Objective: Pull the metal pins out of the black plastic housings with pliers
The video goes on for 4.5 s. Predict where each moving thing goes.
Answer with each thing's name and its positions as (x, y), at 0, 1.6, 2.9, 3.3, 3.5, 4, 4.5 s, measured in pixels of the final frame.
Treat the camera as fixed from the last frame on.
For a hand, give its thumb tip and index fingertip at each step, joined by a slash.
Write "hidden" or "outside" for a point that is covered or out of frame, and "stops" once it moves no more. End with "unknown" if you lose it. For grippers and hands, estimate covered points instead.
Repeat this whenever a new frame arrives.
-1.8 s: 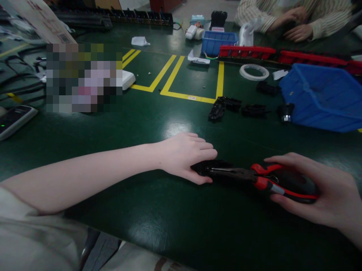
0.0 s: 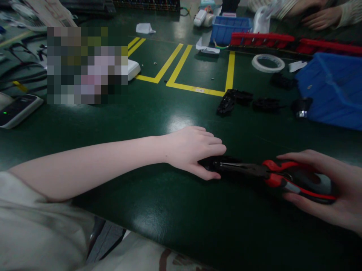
red and black needle-nose pliers: (274, 174) (282, 176) hidden (281, 175) (281, 175) (280, 175) (275, 177)
left hand: (219, 178)/(211, 160) (221, 181)/(214, 161) (220, 180)/(214, 160) (219, 180)/(214, 160) (220, 180)/(214, 160) (220, 180)/(215, 161) (220, 179)/(221, 152)
right hand: (284, 190)/(282, 161) (291, 192)/(283, 163) unknown

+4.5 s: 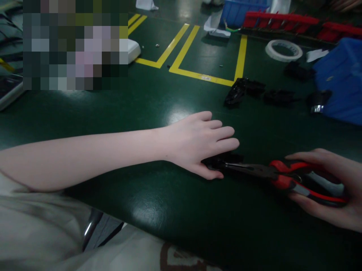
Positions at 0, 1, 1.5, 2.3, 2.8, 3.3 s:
red and black needle-nose pliers: (283, 175) (283, 176) (277, 177) (277, 177) (273, 176) (290, 171)
black plastic housing: (222, 161) (226, 160) (224, 167) (227, 160) (230, 159) (229, 161)
left hand: (225, 175)/(227, 146) (222, 166)/(224, 166) (209, 173)/(219, 167) (221, 171)/(222, 165) (220, 163)/(222, 164) (223, 160)/(226, 162)
right hand: (290, 191)/(286, 161) (288, 189)/(292, 162) (284, 191)/(284, 162) (281, 191)/(284, 163) (279, 191)/(282, 164) (295, 185)/(294, 159)

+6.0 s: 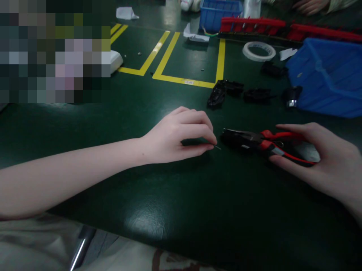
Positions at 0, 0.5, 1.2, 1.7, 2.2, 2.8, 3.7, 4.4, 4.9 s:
red and black needle-nose pliers: (268, 142) (273, 149) (271, 134) stops
black plastic housing: (236, 141) (234, 159) (234, 159) (234, 159) (229, 164) (235, 163) (233, 173) (229, 174) (228, 175)
thin metal pin: (217, 147) (222, 165) (248, 164) (251, 183) (270, 182) (249, 171) (243, 174) (238, 178) (238, 183)
left hand: (208, 146)/(212, 144) (218, 163)/(218, 164) (239, 164)/(243, 166) (242, 180)/(246, 183) (243, 182)/(245, 161) (228, 179)/(227, 169) (228, 175)/(236, 169) (226, 185)/(236, 176) (228, 185)/(235, 178)
right hand: (271, 157)/(277, 131) (275, 159)/(291, 130) (269, 167)/(271, 156) (256, 183)/(251, 180) (271, 183)/(265, 183) (255, 171)/(248, 169) (249, 178)/(248, 174) (246, 180)/(244, 179) (246, 183)/(248, 184)

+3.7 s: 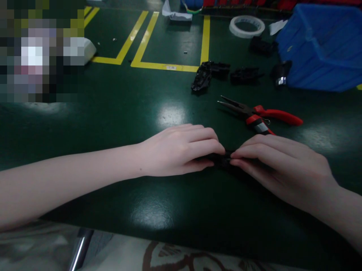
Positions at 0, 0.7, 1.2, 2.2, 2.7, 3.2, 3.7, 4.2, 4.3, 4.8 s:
black plastic housing: (221, 160) (216, 160) (216, 162) (215, 162) (216, 165) (217, 163) (216, 160) (218, 159) (218, 159) (215, 152)
thin metal pin: (229, 159) (224, 164) (224, 168) (225, 169) (226, 169) (223, 163) (223, 163) hidden hidden hidden
left hand: (213, 161)/(222, 155) (212, 171)/(222, 162) (214, 172)/(221, 164) (215, 173)/(219, 163) (212, 179)/(226, 160) (216, 180)/(221, 154) (220, 182)/(222, 152) (222, 183)/(225, 152) (221, 183)/(226, 153) (221, 174)/(223, 150)
right hand: (235, 162)/(234, 158) (232, 165)/(231, 164) (232, 168)/(234, 168) (236, 172)/(228, 171) (235, 171)/(235, 170) (235, 166)/(229, 163) (233, 165)/(227, 164) (232, 161)/(229, 162) (233, 162)/(229, 161) (226, 161)/(228, 164)

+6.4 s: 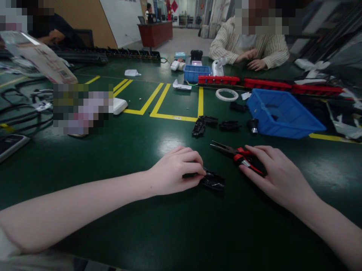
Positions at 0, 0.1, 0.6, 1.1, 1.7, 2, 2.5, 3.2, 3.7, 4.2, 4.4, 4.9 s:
red and black needle-nose pliers: (240, 155) (239, 156) (245, 172) (240, 176) (240, 175) (239, 176) (237, 175) (236, 174) (236, 181) (235, 178) (235, 177) (235, 181)
black plastic housing: (212, 181) (212, 181) (208, 175) (203, 167) (207, 164) (206, 165) (205, 165) (202, 164) (199, 169) stops
left hand: (202, 177)/(203, 177) (201, 176)/(204, 176) (203, 184)/(204, 175) (199, 177)/(201, 168) (196, 174)/(205, 169) (195, 173)/(204, 169) (195, 174)/(206, 164) (200, 176)/(204, 162) (203, 187)/(192, 170) stops
right hand: (241, 166)/(244, 148) (242, 168)/(245, 150) (250, 182)/(250, 161) (246, 187)/(243, 166) (245, 184)/(241, 167) (246, 184)/(242, 167) (242, 182)/(237, 163) (237, 183)/(233, 171) (241, 189)/(237, 171) (237, 186)/(233, 172) (236, 186)/(233, 174) (240, 189)/(237, 171)

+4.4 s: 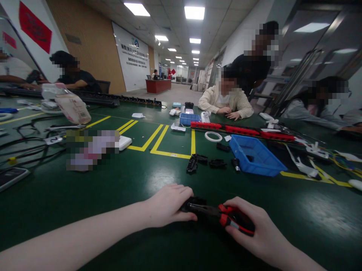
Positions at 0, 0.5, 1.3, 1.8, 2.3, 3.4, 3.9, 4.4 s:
red and black needle-nose pliers: (225, 215) (225, 218) (226, 218) (227, 214) (230, 215) (233, 219) hidden hidden
left hand: (197, 222)/(189, 205) (197, 225)/(188, 208) (197, 227)/(187, 210) (198, 225)/(189, 207) (198, 230)/(187, 211) stops
right hand: (227, 224)/(223, 211) (231, 229)/(226, 208) (230, 228)/(226, 208) (232, 223)/(228, 202) (233, 223)/(228, 203) (235, 225)/(229, 206) unknown

